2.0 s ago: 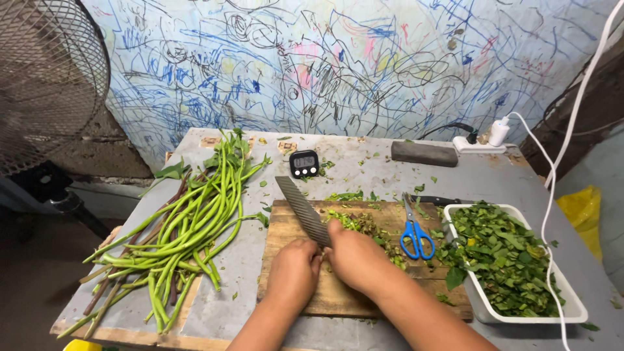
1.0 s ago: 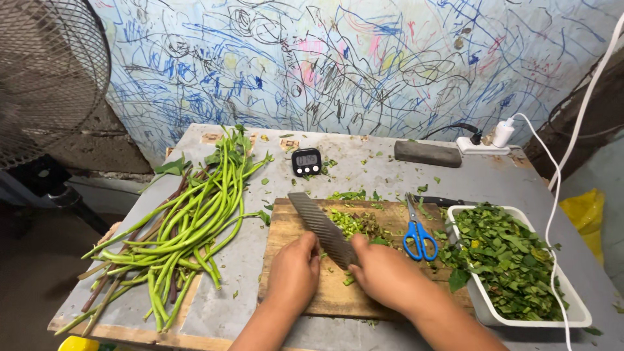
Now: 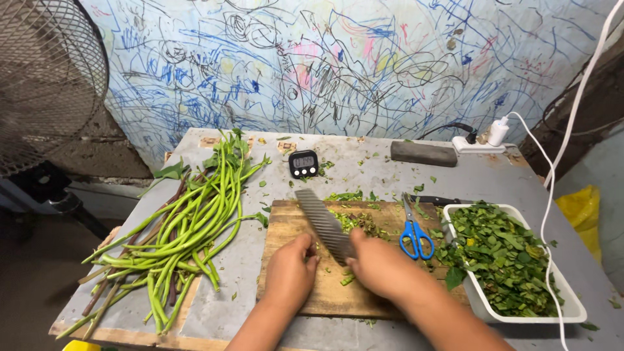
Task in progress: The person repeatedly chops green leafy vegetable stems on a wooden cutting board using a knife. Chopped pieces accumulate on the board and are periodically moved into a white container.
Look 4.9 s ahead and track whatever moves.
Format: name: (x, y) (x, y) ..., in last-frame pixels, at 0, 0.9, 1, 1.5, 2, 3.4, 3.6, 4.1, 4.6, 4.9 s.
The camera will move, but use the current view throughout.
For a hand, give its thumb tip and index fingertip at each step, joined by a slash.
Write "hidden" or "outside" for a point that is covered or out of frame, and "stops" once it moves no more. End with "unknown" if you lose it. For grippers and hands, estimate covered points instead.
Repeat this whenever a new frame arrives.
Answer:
large kitchen knife: (331, 234) (337, 259) (335, 257) (324, 227) (303, 225) (308, 237) (308, 226) (305, 238) (329, 229) (312, 248)
left hand: (316, 258)/(310, 250) (315, 261)/(309, 258) (317, 262)/(310, 260) (312, 261)/(309, 260) (311, 259)/(304, 250) (309, 262)/(303, 254) (306, 261)/(305, 255) (306, 261)/(302, 254) (306, 263)/(299, 253) (308, 263)/(300, 262)
right hand: (349, 261)/(357, 244) (359, 290)/(369, 275) (358, 287)/(367, 271) (338, 253)/(347, 240) (327, 252)/(334, 243) (334, 264)/(339, 251) (328, 249)/(334, 238) (331, 265)/(334, 252) (347, 257)/(358, 244) (336, 278)/(342, 257)

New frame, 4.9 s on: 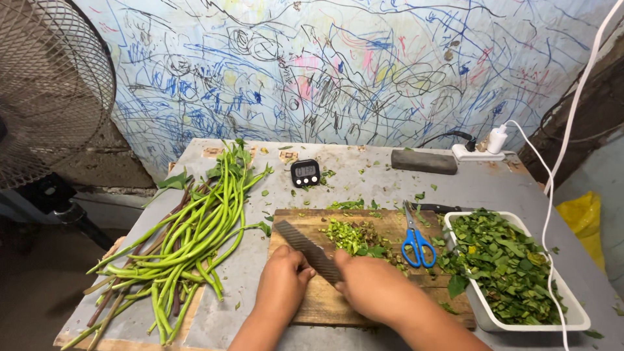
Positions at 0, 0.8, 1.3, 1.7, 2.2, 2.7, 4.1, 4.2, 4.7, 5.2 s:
large kitchen knife: (315, 256) (318, 235) (320, 230) (319, 232) (319, 233) (327, 242) (331, 229) (333, 226) (339, 239) (335, 247)
short leafy stem end: (320, 267) (328, 263) (323, 259) hidden hidden hidden (320, 254) (321, 253) hidden hidden
left hand: (311, 272)/(303, 271) (328, 268)/(321, 263) (317, 271)/(312, 267) (317, 259)/(313, 256) (321, 263)/(317, 259) (319, 258)/(314, 257) (311, 251)/(316, 248) (312, 253)/(314, 247) (295, 244)/(296, 240) (226, 247)/(223, 241)
right hand: (339, 287)/(345, 266) (341, 262)/(348, 250) (336, 257)/(346, 245) (338, 260)/(348, 248) (338, 264)/(347, 249) (348, 272)/(358, 256) (348, 257)/(360, 244) (350, 257)/(363, 243) (357, 269)/(369, 255) (356, 279)/(366, 264)

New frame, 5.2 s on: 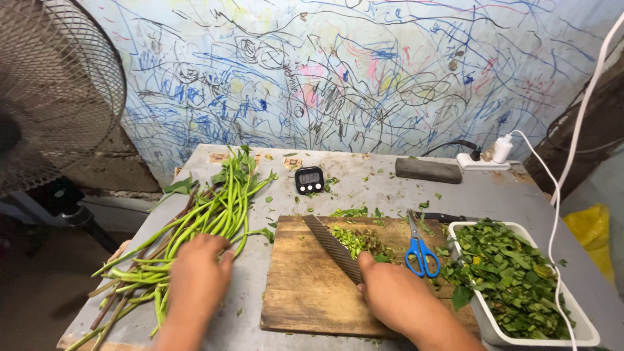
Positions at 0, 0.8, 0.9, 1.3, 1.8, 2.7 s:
long green vegetable stem: hidden hidden hidden (202, 217) (242, 230) (247, 235)
left hand: (231, 253)/(228, 247) (184, 297)/(183, 291) (193, 285)/(191, 281) (181, 260)/(177, 254) (277, 260)/(269, 240) (320, 275)/(327, 266)

